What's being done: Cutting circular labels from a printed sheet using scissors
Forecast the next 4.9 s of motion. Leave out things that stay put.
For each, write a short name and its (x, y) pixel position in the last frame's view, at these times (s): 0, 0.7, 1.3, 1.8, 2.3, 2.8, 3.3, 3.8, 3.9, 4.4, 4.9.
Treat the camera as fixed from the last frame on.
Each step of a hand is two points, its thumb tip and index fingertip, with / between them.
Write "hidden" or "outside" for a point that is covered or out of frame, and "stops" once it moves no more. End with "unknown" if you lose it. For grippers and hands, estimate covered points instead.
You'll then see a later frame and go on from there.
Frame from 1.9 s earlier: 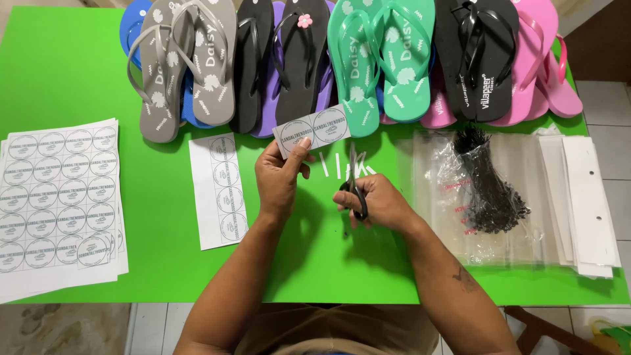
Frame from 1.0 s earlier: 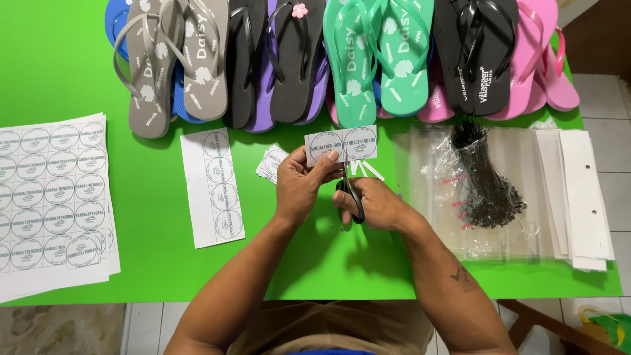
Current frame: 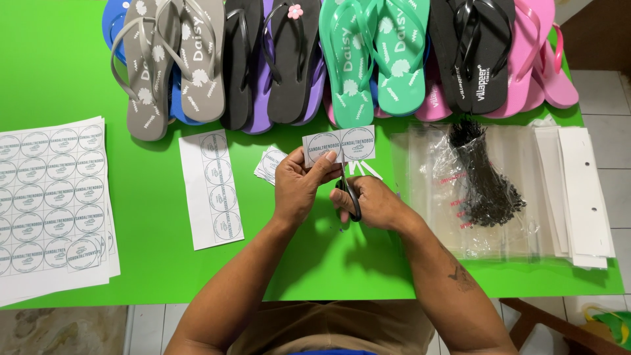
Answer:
square paper label with round logo: (358, 144) (357, 141) (355, 139) (353, 138) (351, 138) (356, 152) (356, 150) (355, 150) (356, 150) (352, 150) (354, 156)
left hand: (334, 152)/(330, 151) (332, 150)/(328, 148) (332, 148)/(328, 146) (331, 148)/(327, 147) (324, 144)/(321, 145) (329, 149)/(326, 151) stops

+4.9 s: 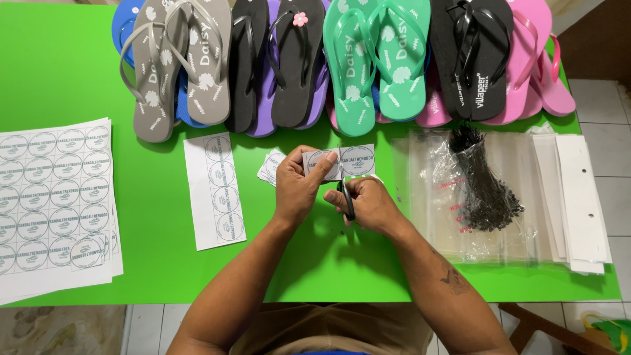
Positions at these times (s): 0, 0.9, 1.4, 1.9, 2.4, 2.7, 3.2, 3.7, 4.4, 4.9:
black-handled scissors: (344, 187) (341, 189) (337, 191) (339, 190) (340, 189) (340, 189) (366, 178) (399, 160) (389, 166) (382, 165)
square paper label with round logo: (321, 164) (317, 167) (312, 165) (246, 138) (255, 152) (255, 151) (305, 168) (360, 155) (352, 161) (346, 155)
square paper label with round logo: (357, 160) (352, 162) (345, 156) (281, 131) (280, 166) (272, 167) stops
left hand: (333, 156)/(327, 158) (344, 166)/(323, 157) (338, 161)/(317, 148) (266, 124)/(258, 123) (274, 155)/(271, 152) (273, 165)/(267, 153) (315, 187)/(311, 146) (308, 184)/(280, 141) (348, 176)/(338, 173) (347, 164)/(342, 165)
right hand: (323, 192)/(338, 210) (321, 193)/(339, 211) (321, 199)/(341, 216) (318, 198)/(340, 215) (319, 195)/(337, 213) (318, 196)/(336, 213) (329, 186)/(348, 162) (368, 152)/(396, 146) (362, 157)/(386, 150) (350, 164)/(374, 153)

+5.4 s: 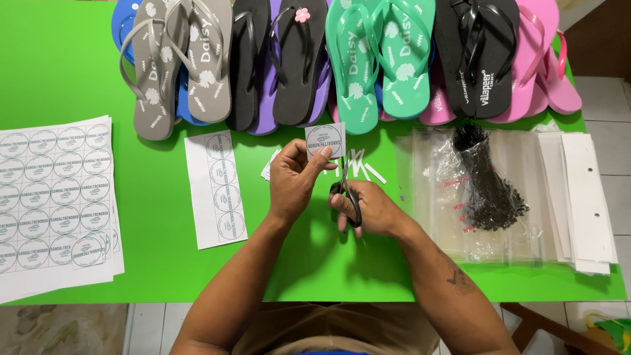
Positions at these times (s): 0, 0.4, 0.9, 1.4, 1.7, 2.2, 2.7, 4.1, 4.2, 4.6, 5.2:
square paper label with round logo: (325, 142) (330, 145) (335, 148) (335, 148) (334, 148) (333, 146) (331, 145) (323, 153) stops
right hand: (327, 195)/(329, 204) (331, 193)/(335, 203) (332, 190)/(341, 205) (332, 190)/(341, 206) (332, 187)/(340, 207) stops

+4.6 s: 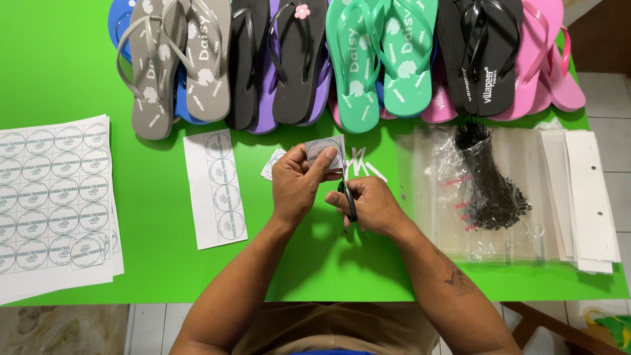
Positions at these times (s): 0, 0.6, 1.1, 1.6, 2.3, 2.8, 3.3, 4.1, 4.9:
black-handled scissors: (346, 189) (346, 189) (345, 189) (348, 188) (348, 186) (347, 186) (348, 185) (368, 170) (372, 168)
square paper label with round logo: (323, 153) (322, 153) (320, 154) (329, 159) (328, 158) (327, 159) (328, 159) (277, 146) (295, 156)
left hand: (331, 150)/(329, 152) (330, 151)/(327, 152) (329, 148)/(326, 150) (336, 153)/(334, 156) (335, 153)/(333, 156) (335, 154)/(333, 157) (336, 154)/(334, 156) (289, 142)/(282, 150) (305, 168)/(282, 140)
right hand: (324, 194)/(340, 211) (324, 194)/(341, 211) (322, 195)/(339, 212) (325, 191)/(340, 208) (325, 189)/(340, 208) (324, 189)/(340, 208) (324, 188)/(341, 208) (371, 154)/(336, 172) (375, 154)/(339, 169)

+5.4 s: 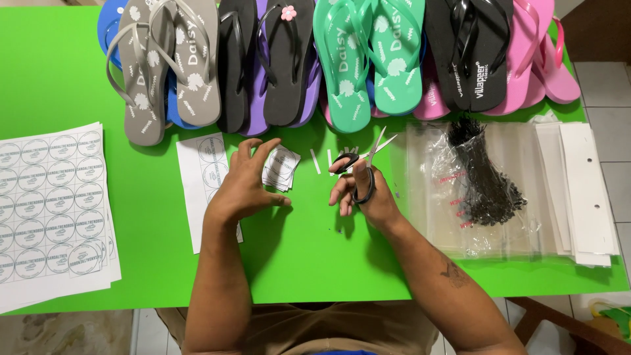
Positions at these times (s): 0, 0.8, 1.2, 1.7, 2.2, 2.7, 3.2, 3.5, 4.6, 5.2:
black-handled scissors: (363, 167) (362, 165) (362, 164) (363, 178) (410, 149) (430, 145) (383, 151) (379, 153) (368, 166) (352, 179)
paper strip of four round labels: (205, 187) (211, 190) (214, 190) (272, 168) (322, 156) (338, 156) (343, 123) (339, 125) (334, 69) (337, 58)
left hand: (288, 205)/(276, 140) (222, 160)/(173, 154) (225, 171)/(189, 164) (260, 134)/(236, 123) (272, 166)/(249, 120) (331, 175)/(323, 175) (347, 145)/(342, 151) (337, 139)/(315, 114) (315, 86)/(315, 99) (323, 87)/(322, 96)
right hand: (362, 156)/(332, 169) (361, 156)/(331, 168) (358, 157)/(330, 169) (347, 204)/(332, 165) (370, 143)/(399, 135) (426, 141)/(405, 124) (355, 152)/(378, 135) (348, 157)/(373, 135) (349, 167)/(347, 180) (333, 181)/(340, 200)

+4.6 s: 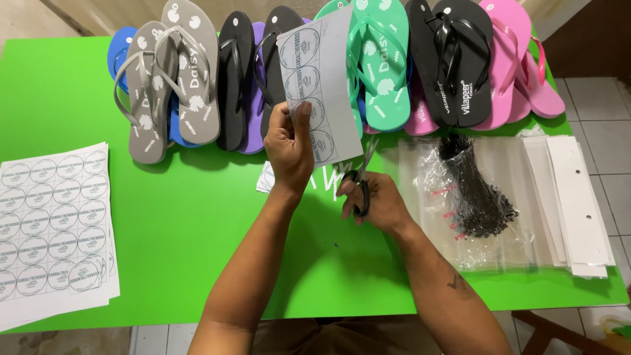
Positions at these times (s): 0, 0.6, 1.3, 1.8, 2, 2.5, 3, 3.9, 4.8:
black-handled scissors: (360, 180) (345, 193) (349, 194) (349, 194) (350, 194) (349, 194) stops
paper strip of four round labels: (320, 91) (328, 84) (343, 92) (343, 92) (343, 92) (341, 92) (338, 91) (330, 89) (338, 89)
left hand: (306, 106)/(307, 118) (314, 106)/(315, 115) (327, 114)/(327, 118) (326, 115)/(326, 118) (326, 115)/(325, 118) (325, 115)/(325, 119) (323, 115)/(322, 117) (319, 115)/(318, 117) (330, 115)/(324, 115)
right hand: (341, 181)/(341, 194) (326, 195)/(335, 214) (331, 200)/(342, 215) (332, 200)/(340, 214) (331, 200)/(341, 214) (330, 199)/(344, 215) (332, 197)/(343, 216) stops

